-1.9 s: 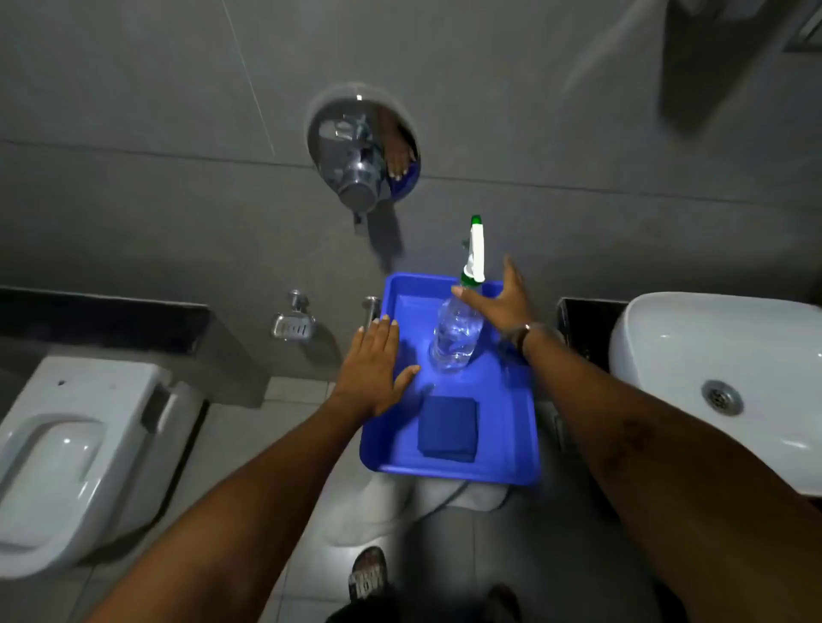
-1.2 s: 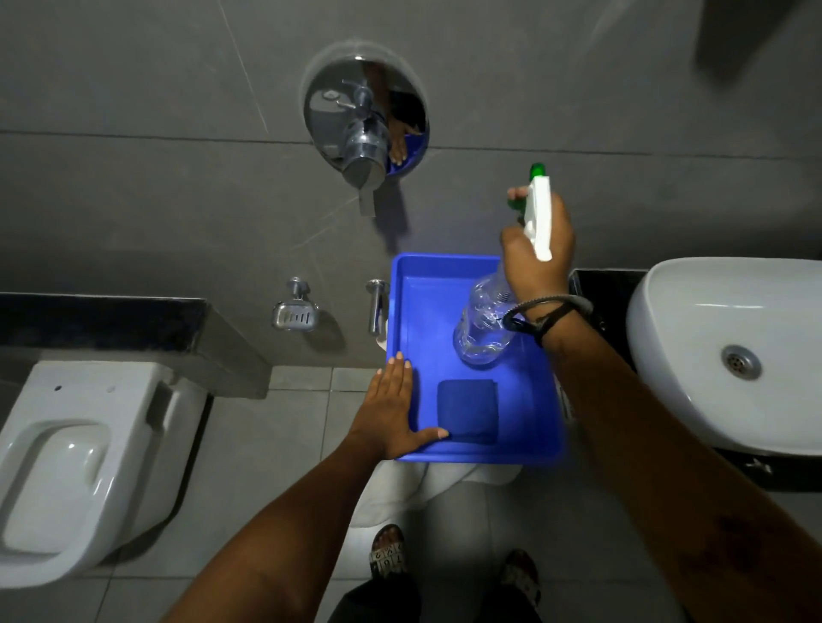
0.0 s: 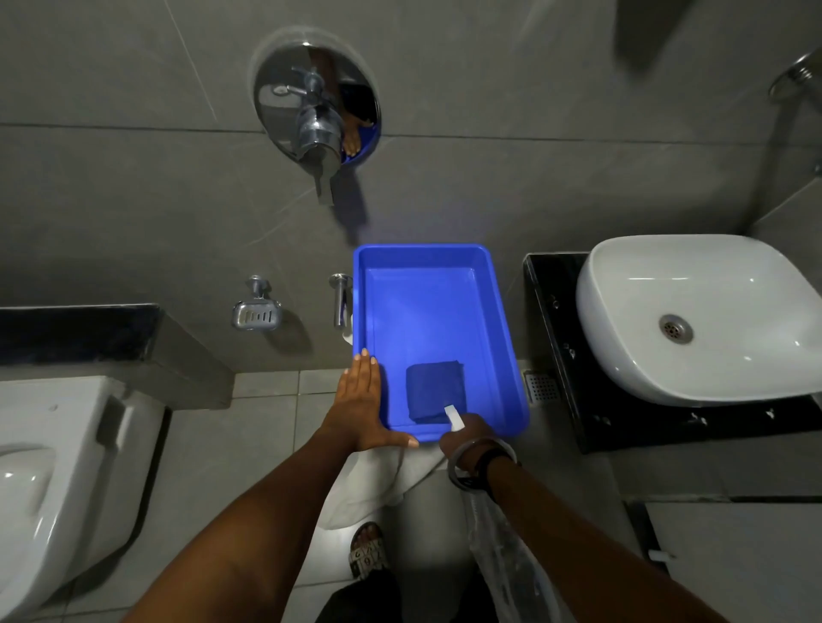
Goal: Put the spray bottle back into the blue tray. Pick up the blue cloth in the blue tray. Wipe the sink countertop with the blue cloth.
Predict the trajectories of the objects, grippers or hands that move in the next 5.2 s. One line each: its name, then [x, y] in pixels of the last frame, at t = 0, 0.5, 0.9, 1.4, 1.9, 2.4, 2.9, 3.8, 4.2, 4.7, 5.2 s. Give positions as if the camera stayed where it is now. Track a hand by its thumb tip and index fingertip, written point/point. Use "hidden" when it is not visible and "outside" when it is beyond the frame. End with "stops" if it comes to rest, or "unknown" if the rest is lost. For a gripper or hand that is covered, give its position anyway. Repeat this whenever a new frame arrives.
clear spray bottle with white and green trigger: [496, 537] [484, 511] [452, 316] [428, 296] [433, 292] stops
folded blue cloth: [435, 390] [435, 390] [435, 390] [435, 390] [435, 390] [437, 390] [483, 385] [602, 418] [604, 420] [595, 400] [558, 301]
left hand: [419, 439]/[373, 357] [420, 438]/[373, 357] [422, 436]/[372, 355] [415, 435]/[371, 356] [416, 384]/[401, 362] [432, 388]/[415, 394] [472, 375]/[488, 378] [610, 467]/[607, 420] [636, 507]/[613, 433] [621, 483]/[606, 406] [575, 362]/[562, 298]
right hand: [443, 433]/[447, 430] [447, 420]/[443, 386] [450, 244]/[447, 197] [425, 250]/[425, 222] [438, 344]/[457, 336] [447, 390]/[463, 389] [493, 385]/[505, 383] [732, 350]/[728, 355] [709, 358]/[705, 359] [704, 353]/[714, 370] [700, 354]/[717, 356]

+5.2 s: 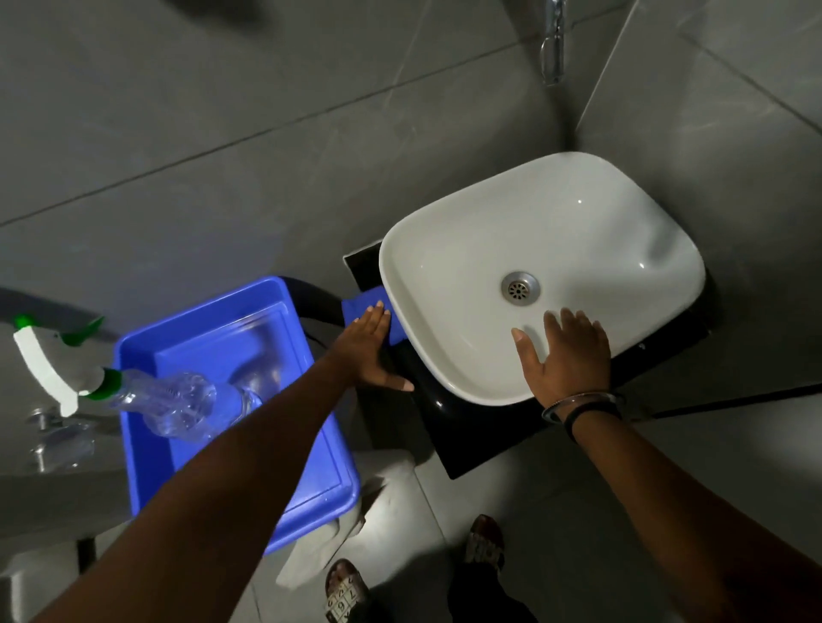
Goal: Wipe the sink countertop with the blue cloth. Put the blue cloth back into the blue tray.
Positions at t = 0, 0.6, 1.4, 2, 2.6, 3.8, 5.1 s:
folded blue cloth: [372, 315] [359, 274] [459, 442] [463, 433] [584, 396] [681, 340] [405, 510]
left hand: [410, 382]/[384, 303] [401, 359]/[384, 278] [520, 542]/[480, 433] [488, 360]/[435, 303] [490, 370]/[432, 307] [504, 367]/[432, 307] [341, 508]/[336, 452]
right hand: [522, 335]/[553, 321] [523, 334]/[545, 321] [528, 349]/[552, 323] [419, 490]/[437, 428] [553, 442]/[564, 387] [630, 370]/[652, 326] [409, 496]/[404, 460]

